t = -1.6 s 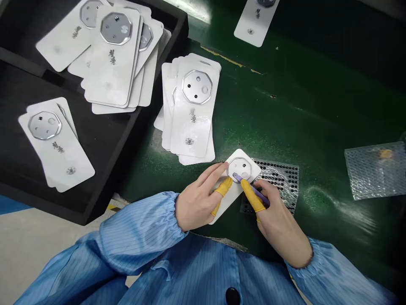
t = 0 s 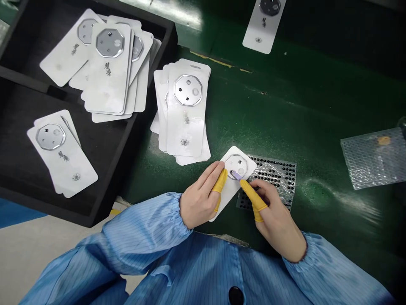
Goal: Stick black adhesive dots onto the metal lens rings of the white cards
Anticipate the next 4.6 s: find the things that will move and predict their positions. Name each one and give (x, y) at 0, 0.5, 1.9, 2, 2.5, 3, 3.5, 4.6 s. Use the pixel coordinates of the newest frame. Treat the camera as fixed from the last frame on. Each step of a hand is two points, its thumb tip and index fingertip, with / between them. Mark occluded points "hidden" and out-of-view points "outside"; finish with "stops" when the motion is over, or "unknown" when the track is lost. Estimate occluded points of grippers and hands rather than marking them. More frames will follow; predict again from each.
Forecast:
white card with lens ring: (228, 182) (228, 181) (230, 181) (228, 180) (230, 180) (227, 185) (267, 217) (250, 206)
purple tweezers: (249, 186) (248, 188) (287, 175) (326, 158) (332, 154) stops
clear sheet of black adhesive dots: (270, 182) (270, 182) (270, 182) (270, 182) (270, 182) (301, 201) (294, 192) (282, 181)
left hand: (215, 191)/(219, 196) (214, 191)/(216, 201) (234, 200)/(226, 163) (228, 193)/(224, 160) (224, 191)/(230, 163) (239, 194)/(234, 169) (282, 216)/(273, 202) (261, 208)/(263, 198)
right hand: (259, 205)/(243, 185) (259, 204)/(240, 187) (292, 190)/(287, 169) (323, 170)/(326, 149) (288, 193)/(298, 174) (306, 227)/(357, 235) (288, 223)/(296, 219) (276, 198)/(272, 195)

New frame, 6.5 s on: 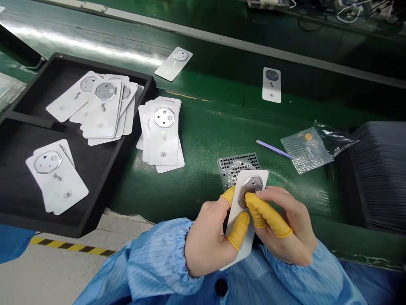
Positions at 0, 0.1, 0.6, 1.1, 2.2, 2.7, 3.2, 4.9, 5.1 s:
white card with lens ring: (243, 218) (242, 219) (248, 217) (247, 216) (252, 221) (251, 219) (252, 229) (220, 188) (226, 197)
white card with lens ring: (271, 85) (271, 85) (271, 85) (271, 85) (271, 85) (271, 85) (271, 85) (316, 89) (276, 76)
left hand: (247, 222)/(245, 216) (247, 226)/(245, 218) (251, 239)/(246, 228) (246, 239)/(248, 227) (260, 224)/(268, 198) (257, 212)/(259, 192) (258, 209)/(249, 224) (225, 159)/(225, 170) (236, 174)/(227, 189)
right hand: (255, 211)/(255, 199) (254, 211)/(251, 201) (261, 233)/(254, 206) (258, 236)/(257, 201) (265, 229)/(262, 195) (266, 201)/(288, 173) (260, 209)/(282, 188) (316, 84)/(311, 89) (268, 100)/(266, 95)

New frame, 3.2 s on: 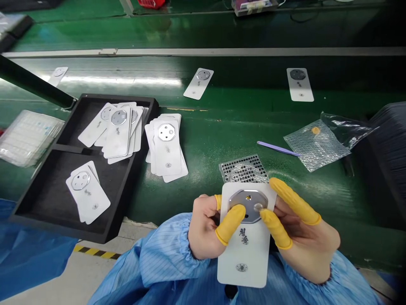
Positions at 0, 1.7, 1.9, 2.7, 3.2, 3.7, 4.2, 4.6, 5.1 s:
white card with lens ring: (246, 232) (222, 194) (229, 201) (203, 201) (208, 198) (209, 198) (210, 197) (213, 198) (214, 198)
white card with lens ring: (299, 85) (315, 80) (266, 77) (210, 127) stops
purple tweezers: (278, 148) (278, 148) (278, 148) (280, 153) (230, 188) (219, 189) (213, 186) (213, 187) (217, 189)
left hand: (248, 211)/(244, 227) (218, 165)/(223, 175) (228, 178)/(226, 194) (203, 196)/(200, 177) (201, 201)/(202, 194) (201, 200)/(202, 197) (200, 199)/(201, 185) (200, 203)/(203, 186) (201, 201)/(203, 196)
right hand: (257, 212)/(273, 189) (314, 76)/(310, 81) (262, 101)/(259, 96) (285, 155)/(281, 150) (240, 182)/(227, 174) (233, 202)/(213, 186) (227, 199)/(207, 185) (221, 195)/(208, 189) (225, 197)/(215, 195)

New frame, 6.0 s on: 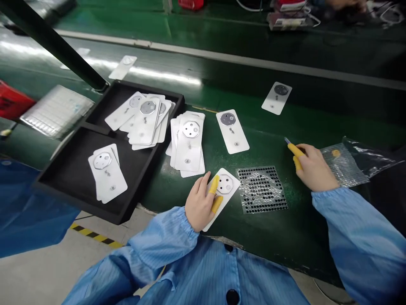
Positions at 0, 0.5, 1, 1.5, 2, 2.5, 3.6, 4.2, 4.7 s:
white card with lens ring: (217, 198) (215, 191) (215, 192) (223, 199) (187, 146) (190, 152) stops
white card with lens ring: (277, 98) (277, 98) (277, 98) (277, 98) (289, 101) (306, 98) (236, 211) (237, 211) (242, 213)
clear sheet of black adhesive dots: (261, 188) (261, 188) (261, 188) (261, 188) (261, 188) (261, 188) (268, 192) (265, 193) (268, 188)
left hand: (219, 199)/(213, 192) (221, 201)/(213, 181) (222, 201)/(208, 176) (230, 176)/(224, 172) (183, 123)/(170, 109) (182, 134)/(162, 109) (254, 200)/(251, 200) (258, 200)/(252, 198) (261, 208)/(257, 201)
right hand: (293, 158)/(287, 153) (235, 182)/(228, 178) (231, 175)/(226, 172) (250, 172)/(243, 160) (287, 104)/(300, 100) (309, 89)/(315, 85) (266, 217)/(262, 204) (260, 216)/(255, 203) (260, 203)/(251, 195)

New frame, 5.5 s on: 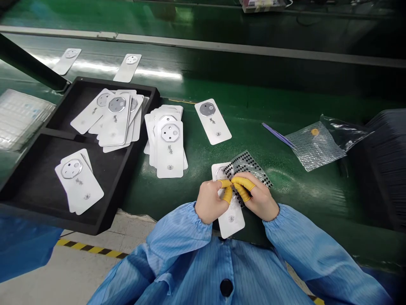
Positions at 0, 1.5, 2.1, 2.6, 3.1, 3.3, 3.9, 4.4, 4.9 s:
white card with lens ring: (227, 200) (233, 206) (235, 206) (239, 205) (243, 207) (242, 205) (241, 201) (248, 204) (241, 197)
clear sheet of black adhesive dots: (247, 175) (240, 167) stops
left hand: (229, 190)/(234, 185) (244, 209)/(245, 187) (245, 220)/(245, 212) (247, 223)/(247, 217) (254, 226)/(254, 216) (251, 224)/(251, 218) (249, 220)/(248, 220) (256, 223)/(259, 195) (249, 217)/(248, 213)
right hand: (238, 188)/(231, 181) (262, 206)/(246, 195) (248, 210)/(239, 192) (249, 218)/(239, 194) (256, 217)/(245, 195) (252, 211)/(244, 191) (251, 214)/(241, 190) (262, 212)/(251, 186) (250, 218)/(241, 185)

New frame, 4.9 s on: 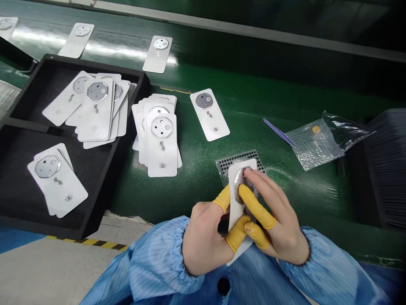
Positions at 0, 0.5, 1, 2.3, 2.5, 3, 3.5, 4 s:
white card with lens ring: (242, 211) (249, 220) (246, 224) (237, 220) (235, 218) (214, 200) (232, 212) (235, 209)
clear sheet of black adhesive dots: (239, 167) (239, 167) (239, 167) (242, 170) (243, 171) (231, 175) (240, 166) (240, 166)
left hand: (247, 224)/(246, 221) (256, 222)/(255, 194) (247, 201)/(244, 215) (239, 200)/(240, 195) (234, 197)/(233, 202) (215, 187)/(213, 174) (227, 201)/(223, 178) (236, 215)/(236, 187)
right hand: (249, 228)/(241, 191) (260, 197)/(283, 168) (253, 207)/(284, 183) (246, 198)/(241, 190) (241, 195)/(237, 187) (242, 183)/(238, 179) (259, 193)/(262, 185) (245, 222)/(236, 209)

